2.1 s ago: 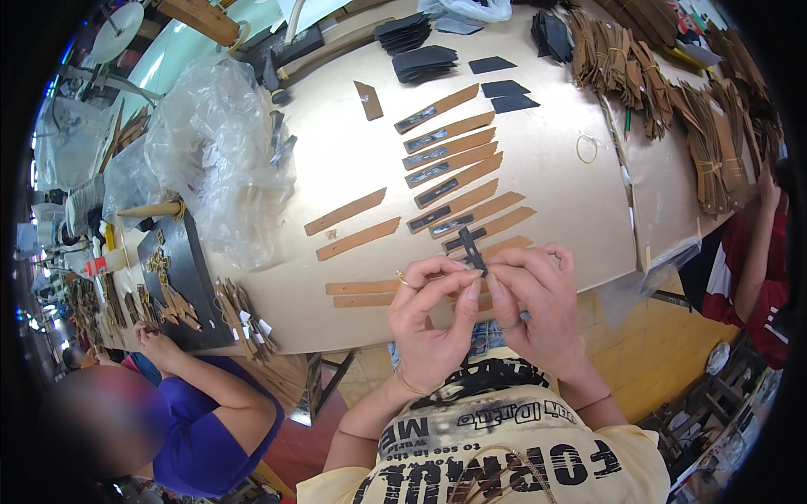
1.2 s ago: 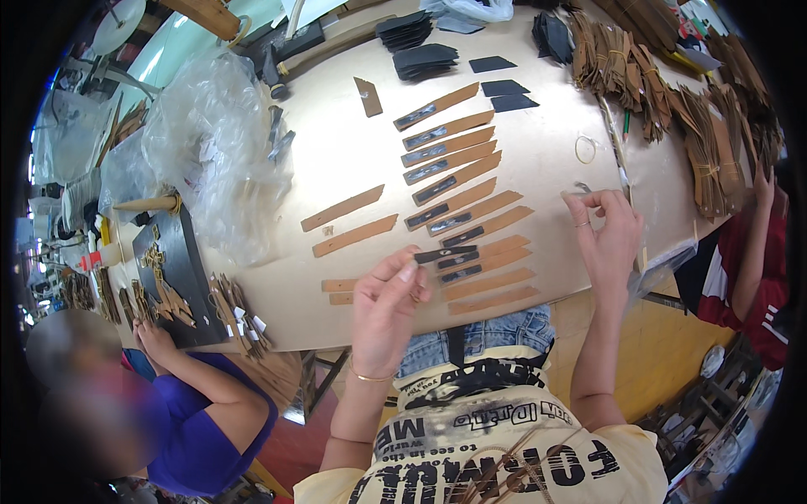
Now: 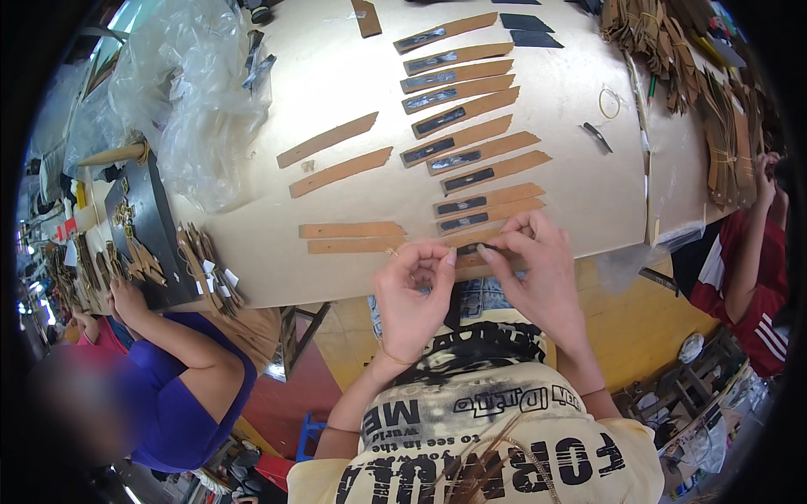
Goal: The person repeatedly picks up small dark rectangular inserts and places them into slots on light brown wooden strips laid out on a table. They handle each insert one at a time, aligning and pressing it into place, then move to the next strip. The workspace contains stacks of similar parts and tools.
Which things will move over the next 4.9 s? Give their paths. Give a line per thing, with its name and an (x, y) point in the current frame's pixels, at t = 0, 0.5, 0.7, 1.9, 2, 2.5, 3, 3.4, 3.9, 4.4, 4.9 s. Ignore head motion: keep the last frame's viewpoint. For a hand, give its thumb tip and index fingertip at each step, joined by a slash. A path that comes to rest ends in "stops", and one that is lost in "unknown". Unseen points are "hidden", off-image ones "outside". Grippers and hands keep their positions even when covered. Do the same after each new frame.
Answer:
dark rectangular insert: (596, 136) (596, 136) (596, 136) (596, 136) (596, 136) (596, 136) (596, 136) (573, 190) (560, 268) (504, 279) (484, 281)
left hand: (450, 253)/(446, 250) (453, 252)/(445, 247) (452, 252)/(442, 247) (438, 251)/(433, 242) (432, 261)/(436, 244) (429, 272)/(452, 243) (440, 272)/(451, 246) (502, 247)/(507, 214) (516, 275)/(536, 262) (493, 285)/(495, 272) (467, 294)/(467, 296)
right hand: (487, 255)/(496, 249) (491, 248)/(498, 242) (489, 246)/(495, 238) (487, 248)/(494, 241) (487, 247)/(493, 241) (487, 234)/(515, 204) (605, 168)/(623, 161) (586, 199)/(591, 193) (541, 272)/(555, 252) (675, 250)/(669, 255) (648, 251)/(655, 242)

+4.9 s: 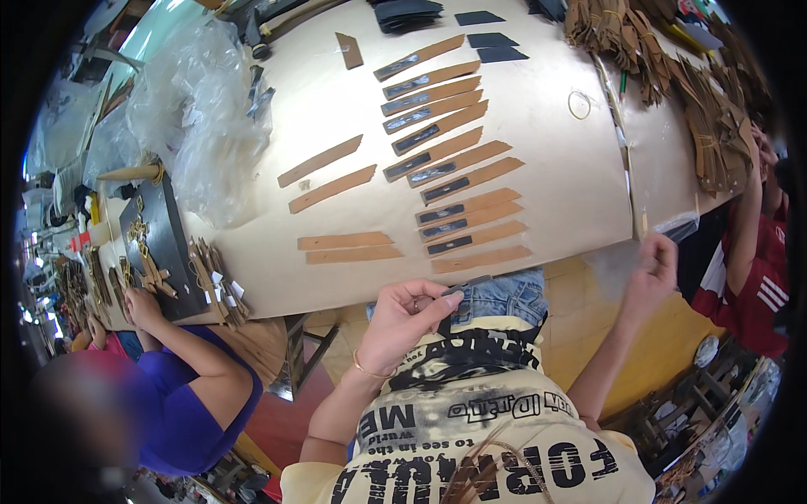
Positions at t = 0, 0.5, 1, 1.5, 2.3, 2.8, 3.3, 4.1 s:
dark rectangular insert: (468, 283) (463, 282) (454, 265) (453, 265) (450, 264) (455, 263) (458, 263) (464, 263)
left hand: (454, 298)/(454, 301) (454, 293)/(453, 292) (447, 272)/(438, 275) (448, 273)/(439, 277) (435, 274)/(428, 264) (427, 303)/(447, 264) (435, 301)/(446, 264) (424, 302)/(444, 267)
right hand: (640, 247)/(645, 238) (480, 282)/(486, 274) (471, 264)/(482, 265) (471, 262)/(482, 263) (471, 265)/(481, 263) (480, 259)/(494, 245) (476, 272)/(480, 260) (544, 243)/(553, 240)

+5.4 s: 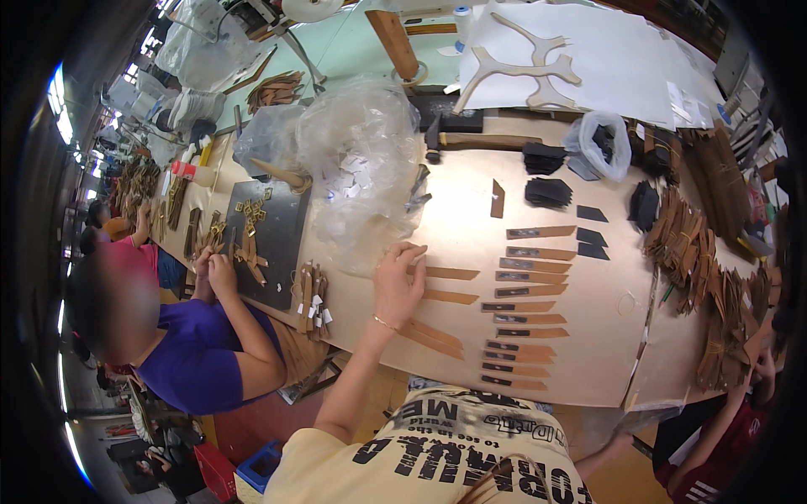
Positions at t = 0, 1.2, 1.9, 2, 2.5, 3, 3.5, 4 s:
dark rectangular insert: hidden (419, 210) (441, 174) (450, 208) (452, 221) (445, 219) stops
dark rectangular insert: hidden (438, 215) (485, 255) (489, 256) (488, 260) (473, 263) (471, 246) (459, 263)
left hand: (421, 260)/(423, 248) (428, 234)/(429, 223) (446, 188)/(442, 184) (456, 210)/(452, 205) (454, 233)/(456, 217) (457, 277)/(462, 272) (445, 272)/(450, 257) (448, 273)/(453, 260)
right hand: (641, 425)/(639, 433) (439, 228)/(445, 225) (478, 245)/(485, 248) (483, 248)/(491, 252) (495, 255)/(498, 256) (484, 252)/(479, 252) (462, 277)/(465, 265) (464, 278)/(467, 268)

